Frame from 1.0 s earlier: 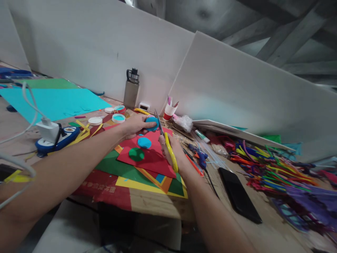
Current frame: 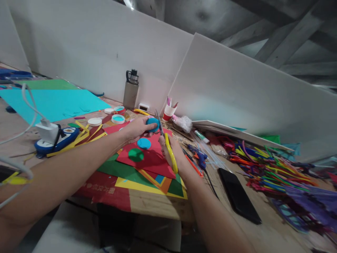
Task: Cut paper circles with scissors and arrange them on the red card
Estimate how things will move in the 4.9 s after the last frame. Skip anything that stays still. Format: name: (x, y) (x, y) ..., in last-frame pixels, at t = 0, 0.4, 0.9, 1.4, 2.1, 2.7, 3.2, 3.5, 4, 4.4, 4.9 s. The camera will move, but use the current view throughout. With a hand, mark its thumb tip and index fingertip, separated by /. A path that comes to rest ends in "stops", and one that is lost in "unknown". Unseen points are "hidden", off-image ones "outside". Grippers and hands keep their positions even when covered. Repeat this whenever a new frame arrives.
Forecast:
yellow-handled scissors: (166, 140) (166, 140) (166, 141) (166, 141) (167, 144) (165, 156) stops
large blue paper circle: (153, 125) (151, 124) (152, 125) (151, 126) (146, 128) (145, 127) (154, 128) (153, 130) (157, 121) (159, 120) (156, 123)
pink-purple plastic lid: hidden hidden hidden hidden hidden hidden (134, 123) (136, 123) (149, 121) hidden hidden
left hand: (161, 125)/(157, 126) (159, 124)/(156, 125) (160, 125)/(157, 125) (159, 126)/(156, 126) (152, 127)/(147, 128) (148, 128)/(145, 128) (139, 118)/(136, 117) (139, 127)/(138, 121) (153, 128)/(155, 115) (160, 123)/(161, 115) (159, 122)/(161, 118)
right hand: (159, 136)/(159, 143) (158, 136)/(159, 143) (159, 136)/(161, 144) (158, 137)/(161, 146) (158, 142)/(163, 146) (146, 136)/(151, 120) (150, 130)/(153, 123) (150, 133)/(153, 126) (153, 125)/(159, 115) (156, 125)/(161, 115) (159, 123)/(160, 117)

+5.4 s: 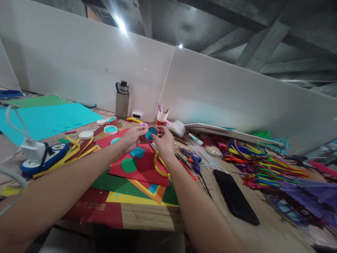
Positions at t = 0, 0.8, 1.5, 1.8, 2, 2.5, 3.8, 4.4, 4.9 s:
large blue paper circle: (152, 133) (150, 133) (149, 135) (148, 134) (147, 134) (148, 132) (147, 133) (146, 136) (144, 138)
pink-purple plastic lid: hidden hidden hidden hidden hidden hidden (140, 136) (126, 132) hidden
left hand: (149, 129)/(152, 130) (150, 130)/(153, 130) (148, 129)/(150, 129) (148, 128)/(151, 127) (148, 127)/(150, 128) (148, 126)/(149, 126) (142, 123)/(147, 126) (126, 128)/(127, 124) (146, 129)/(144, 135)
right hand: (151, 134)/(155, 127) (151, 136)/(150, 127) (148, 137)/(149, 130) (151, 136)/(151, 131) (151, 135)/(150, 133) (150, 137)/(147, 125) (154, 130)/(153, 130) (150, 134)/(150, 135) (148, 136)/(148, 137)

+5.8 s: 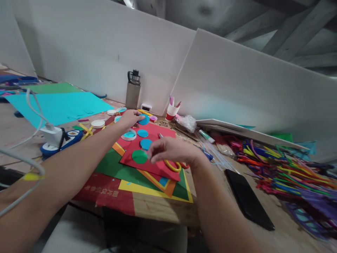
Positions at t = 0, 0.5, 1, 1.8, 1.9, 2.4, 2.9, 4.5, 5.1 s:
large blue paper circle: (143, 119) (144, 119) (150, 124) (156, 120) (158, 120) (157, 120) (158, 120) (155, 126) (167, 116)
small blue paper circle: (143, 134) (141, 133) (154, 127) hidden hidden hidden hidden (146, 133) (146, 133)
left hand: (145, 117)/(143, 117) (146, 116)/(145, 117) (151, 121)/(150, 121) (159, 118)/(155, 123) (159, 120)/(157, 123) stops
right hand: (151, 159)/(149, 159) (140, 135)/(143, 132) (155, 124)/(155, 125) (154, 125)/(157, 113) (154, 125)/(158, 113) (160, 121)/(158, 118) (160, 121)/(160, 121) (158, 125)/(160, 126) (170, 117)/(171, 120)

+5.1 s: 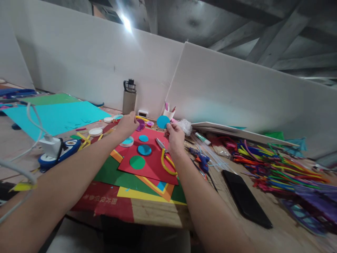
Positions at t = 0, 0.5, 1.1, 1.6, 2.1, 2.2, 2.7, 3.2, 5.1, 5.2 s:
yellow-handled scissors: (164, 155) (164, 155) (164, 155) (164, 155) (164, 155) (164, 155) (164, 155) (164, 153) (163, 142) (163, 142)
large blue paper circle: (163, 122) (155, 128) (154, 129) (155, 128) (158, 128) (158, 128) (150, 125) (144, 124) (151, 127) (151, 127)
pink-purple plastic lid: (140, 125) hidden hidden hidden (133, 129) (133, 129) hidden hidden hidden hidden
left hand: (135, 121)/(136, 120) (157, 126)/(156, 127) (156, 128)/(157, 126) (153, 127)/(156, 125) (133, 126)/(134, 124) (133, 127)/(133, 126) (156, 124)/(153, 125) (149, 121)/(148, 121) (159, 124)/(157, 124) (158, 124)/(156, 125)
right hand: (165, 123)/(167, 125) (159, 127)/(160, 128) (159, 128)/(161, 130) (160, 127)/(162, 129) (161, 127)/(164, 131) (161, 127)/(164, 132) (157, 125)/(158, 129) (164, 159)/(167, 153) (156, 141)/(157, 142) (157, 140)/(158, 142)

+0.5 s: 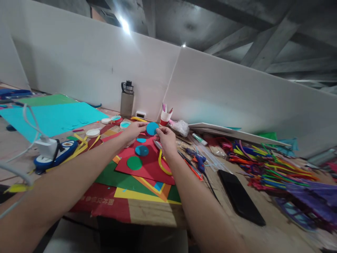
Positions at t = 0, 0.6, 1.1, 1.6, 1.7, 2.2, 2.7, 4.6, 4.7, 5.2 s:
yellow-handled scissors: (161, 156) (161, 156) (161, 156) (161, 156) (161, 156) (161, 156) (161, 154) (160, 142) stops
large blue paper circle: (153, 129) (152, 130) (153, 129) (155, 129) (155, 129) (147, 126) (142, 125) (148, 128) stops
left hand: (154, 127)/(154, 128) (153, 129)/(155, 127) (151, 128)/(154, 126) (131, 127)/(132, 125) (131, 128)/(131, 127) (153, 125)/(151, 126) (146, 122)/(145, 122) (156, 125)/(154, 126) stops
right hand: (156, 128)/(157, 129) (156, 129)/(159, 131) (158, 128)/(159, 130) (158, 128)/(161, 132) (158, 128)/(161, 133) (155, 126)/(155, 130) (162, 159)/(164, 154) (153, 142)/(155, 143) stops

